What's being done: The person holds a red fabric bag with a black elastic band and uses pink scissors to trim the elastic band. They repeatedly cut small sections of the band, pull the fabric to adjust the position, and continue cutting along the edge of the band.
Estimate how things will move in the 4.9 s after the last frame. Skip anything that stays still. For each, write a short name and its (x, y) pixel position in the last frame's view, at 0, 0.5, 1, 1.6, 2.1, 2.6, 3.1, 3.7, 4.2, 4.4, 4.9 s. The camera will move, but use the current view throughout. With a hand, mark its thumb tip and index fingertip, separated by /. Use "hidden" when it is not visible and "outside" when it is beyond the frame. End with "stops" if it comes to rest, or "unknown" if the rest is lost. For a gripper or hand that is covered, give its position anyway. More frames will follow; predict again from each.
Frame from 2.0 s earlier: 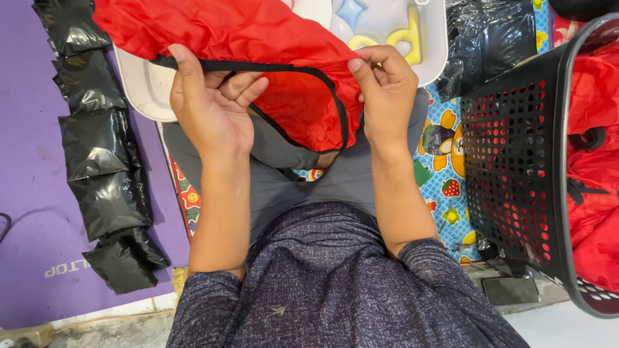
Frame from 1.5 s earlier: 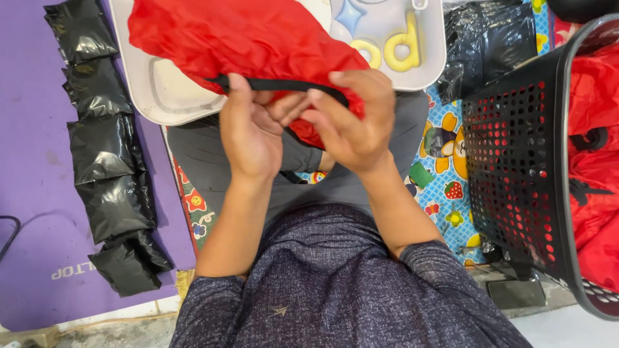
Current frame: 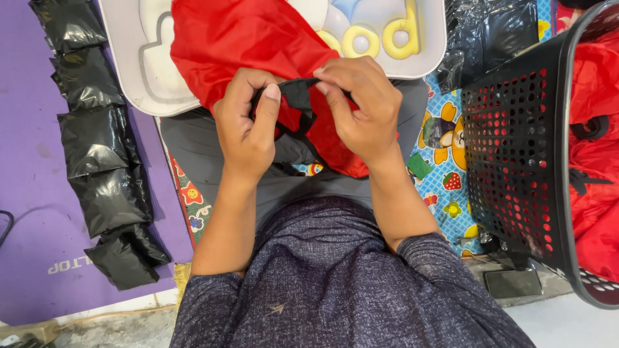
red fabric bag with black elastic band: (266, 66) (258, 60) (267, 62) (270, 52) (268, 54) (287, 76) (273, 79) (282, 71) (285, 57) (286, 58) (276, 60)
left hand: (274, 92)/(278, 92) (287, 100)/(278, 78) (298, 101)/(298, 80) (302, 103)/(300, 83) (301, 100)/(300, 83) (287, 90)/(280, 69) (279, 92)/(272, 73) (281, 89)/(271, 72) (282, 88)/(271, 68) (293, 78)/(281, 60) (299, 82)/(291, 65)
right hand: (318, 87)/(320, 76) (308, 95)/(312, 84) (335, 80)/(339, 55) (316, 90)/(323, 84) (318, 85)/(323, 82) (482, 94)/(484, 89) (440, 122)/(431, 125) (475, 67)/(477, 66) (444, 72)/(452, 70) (427, 116)/(425, 115) (425, 157)/(431, 152)

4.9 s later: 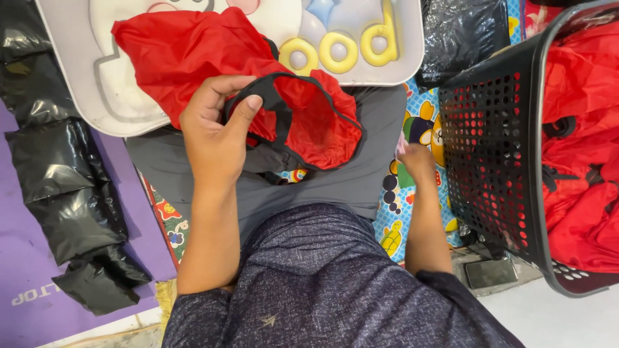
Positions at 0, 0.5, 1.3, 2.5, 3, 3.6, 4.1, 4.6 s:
pink-handled scissors: (401, 145) (432, 169) (336, 124) (340, 121) (341, 118) (342, 117) (355, 122) (337, 139)
left hand: (263, 97)/(253, 80) (266, 93)/(261, 77) (282, 95)/(275, 83) (275, 84)/(265, 65) (275, 88)/(265, 71) (272, 90)/(266, 76) (263, 88)/(258, 72) (262, 91)/(254, 77)
right hand: (398, 156)/(405, 151) (418, 185)/(431, 171) (346, 162)/(352, 144) (350, 156)/(359, 143) (359, 153)/(360, 141) (365, 151)/(361, 136) (345, 168)/(362, 151) (338, 179)/(354, 163)

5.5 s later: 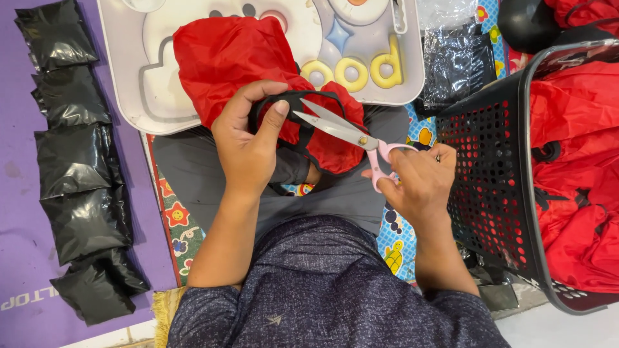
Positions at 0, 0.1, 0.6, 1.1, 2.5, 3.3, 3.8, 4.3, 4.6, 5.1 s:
red fabric bag with black elastic band: (259, 77) (259, 78) (250, 82) (249, 80) (247, 79) stops
pink-handled scissors: (364, 140) (363, 136) (365, 132) (366, 135) (345, 138) (343, 146) (338, 142) (355, 133) (346, 139) (357, 132)
left hand: (288, 100)/(286, 87) (288, 102)/(287, 87) (282, 105)/(284, 92) (281, 102)/(283, 89) (274, 99)/(278, 87) (278, 102)/(278, 88) (280, 104)/(281, 93) (280, 103)/(276, 92) stops
right hand: (384, 163)/(383, 152) (385, 160)/(385, 149) (391, 153)/(389, 141) (384, 159)/(386, 148) (361, 171)/(358, 158) (337, 183)/(355, 170) (339, 175)/(352, 167) (351, 168)/(361, 159) (358, 167)/(361, 160) (368, 160)/(367, 151)

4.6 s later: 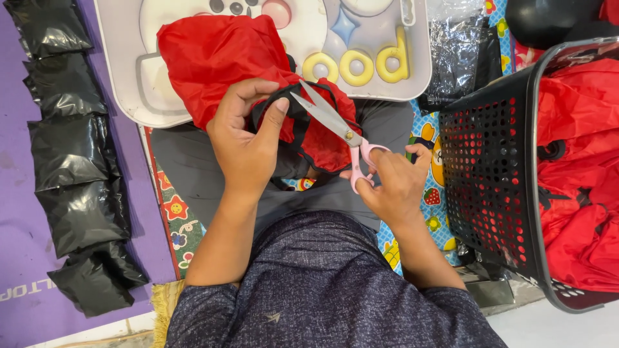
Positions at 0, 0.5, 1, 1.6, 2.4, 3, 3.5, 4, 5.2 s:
red fabric bag with black elastic band: (247, 75) (248, 75) (243, 72) (237, 69) (233, 72) stops
pink-handled scissors: (350, 135) (362, 129) (367, 139) (362, 139) (379, 134) (366, 141) (386, 142) (363, 152) (363, 157)
left hand: (285, 98)/(276, 87) (288, 101)/(280, 88) (286, 94)/(283, 109) (273, 94)/(286, 122) (270, 93)/(283, 124) (275, 98)/(284, 126) (274, 99)/(284, 126) (281, 105)/(291, 132) (288, 109)/(296, 131)
right hand: (362, 165)/(365, 157) (373, 157)/(372, 148) (356, 178)/(374, 165) (379, 167)/(385, 153) (393, 168)/(401, 154) (391, 164)/(393, 149) (388, 181)/(403, 168) (372, 188)/(386, 176) (365, 201)/(385, 188)

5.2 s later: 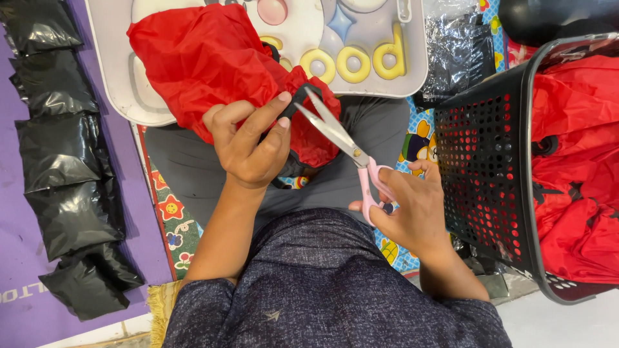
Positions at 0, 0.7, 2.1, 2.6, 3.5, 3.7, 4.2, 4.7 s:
red fabric bag with black elastic band: (222, 72) (220, 73) (252, 96) (251, 96) (237, 88) (234, 87) (225, 84) (222, 86)
pink-handled scissors: (357, 154) (357, 153) (370, 137) (357, 132) (369, 133) (349, 141) (364, 140) (372, 138)
left hand: (280, 106)/(289, 129) (278, 108)/(287, 131) (281, 100)/(283, 84) (285, 101)/(293, 87) (278, 92)/(280, 80) (284, 91)/(286, 80) (281, 88)/(288, 81) (278, 93)/(286, 93)
right hand: (360, 197)/(379, 184) (378, 192)/(385, 191) (372, 172)/(382, 163) (383, 163)/(380, 150) (364, 177)/(378, 160) (352, 187)/(364, 173) (383, 175)/(390, 160) (398, 172)/(403, 164)

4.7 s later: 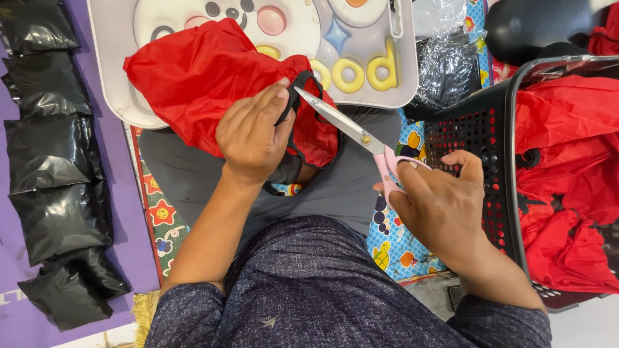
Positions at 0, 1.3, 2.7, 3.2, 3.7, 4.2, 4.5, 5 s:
red fabric bag with black elastic band: (224, 82) (240, 87) (239, 32) (232, 24) (240, 24) stops
pink-handled scissors: (367, 140) (392, 100) (314, 32) (352, 91) (347, 103) stops
left hand: (279, 91)/(287, 92) (280, 96)/(288, 74) (276, 54)/(263, 32) (249, 26)/(262, 37) (263, 38)/(274, 48) (259, 45)/(271, 51) stops
right hand: (391, 173)/(396, 165) (357, 143)/(372, 124) (279, 87)/(298, 70) (336, 145)/(354, 123) (371, 144)/(373, 129) (368, 146)/(376, 130) (370, 140)/(373, 129) (379, 143)/(375, 129)

